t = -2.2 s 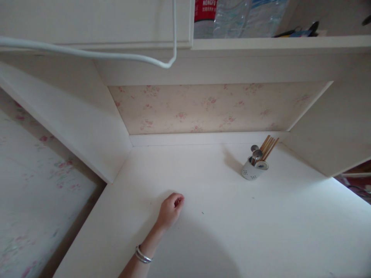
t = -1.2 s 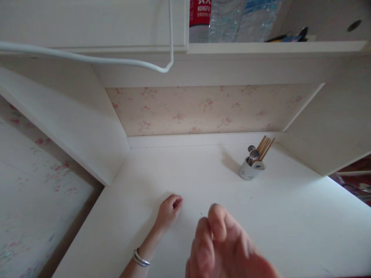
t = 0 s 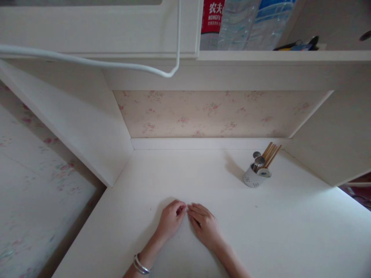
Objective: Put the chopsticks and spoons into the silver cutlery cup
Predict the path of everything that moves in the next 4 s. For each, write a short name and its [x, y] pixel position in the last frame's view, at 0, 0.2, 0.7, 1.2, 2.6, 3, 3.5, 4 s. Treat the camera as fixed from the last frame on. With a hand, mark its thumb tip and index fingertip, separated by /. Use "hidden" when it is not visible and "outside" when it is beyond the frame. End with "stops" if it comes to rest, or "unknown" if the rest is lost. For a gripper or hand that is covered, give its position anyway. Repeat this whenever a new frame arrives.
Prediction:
left hand: [185, 208]/[187, 209] [185, 208]/[187, 209] [186, 208]/[188, 210] [185, 208]/[188, 210] [185, 208]/[188, 211] [186, 208]/[188, 211] [185, 209]/[188, 212] [183, 196]/[182, 186]
right hand: [191, 216]/[184, 211] [192, 216]/[184, 210] [192, 216]/[184, 211] [192, 216]/[184, 211] [192, 215]/[184, 212] [194, 213]/[192, 218] [251, 181]/[277, 180] unknown

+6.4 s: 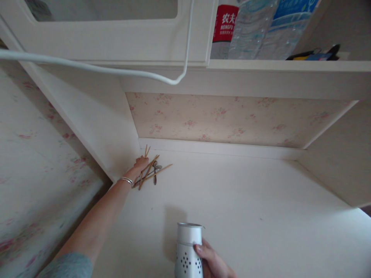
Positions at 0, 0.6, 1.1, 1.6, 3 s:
silver perforated cutlery cup: [190, 251] [191, 207] [177, 163] [174, 157] [174, 157]
right hand: [196, 248]/[185, 239] [192, 204]/[190, 197] [173, 167]/[180, 158] [173, 172]/[182, 161] [190, 213]/[186, 217]

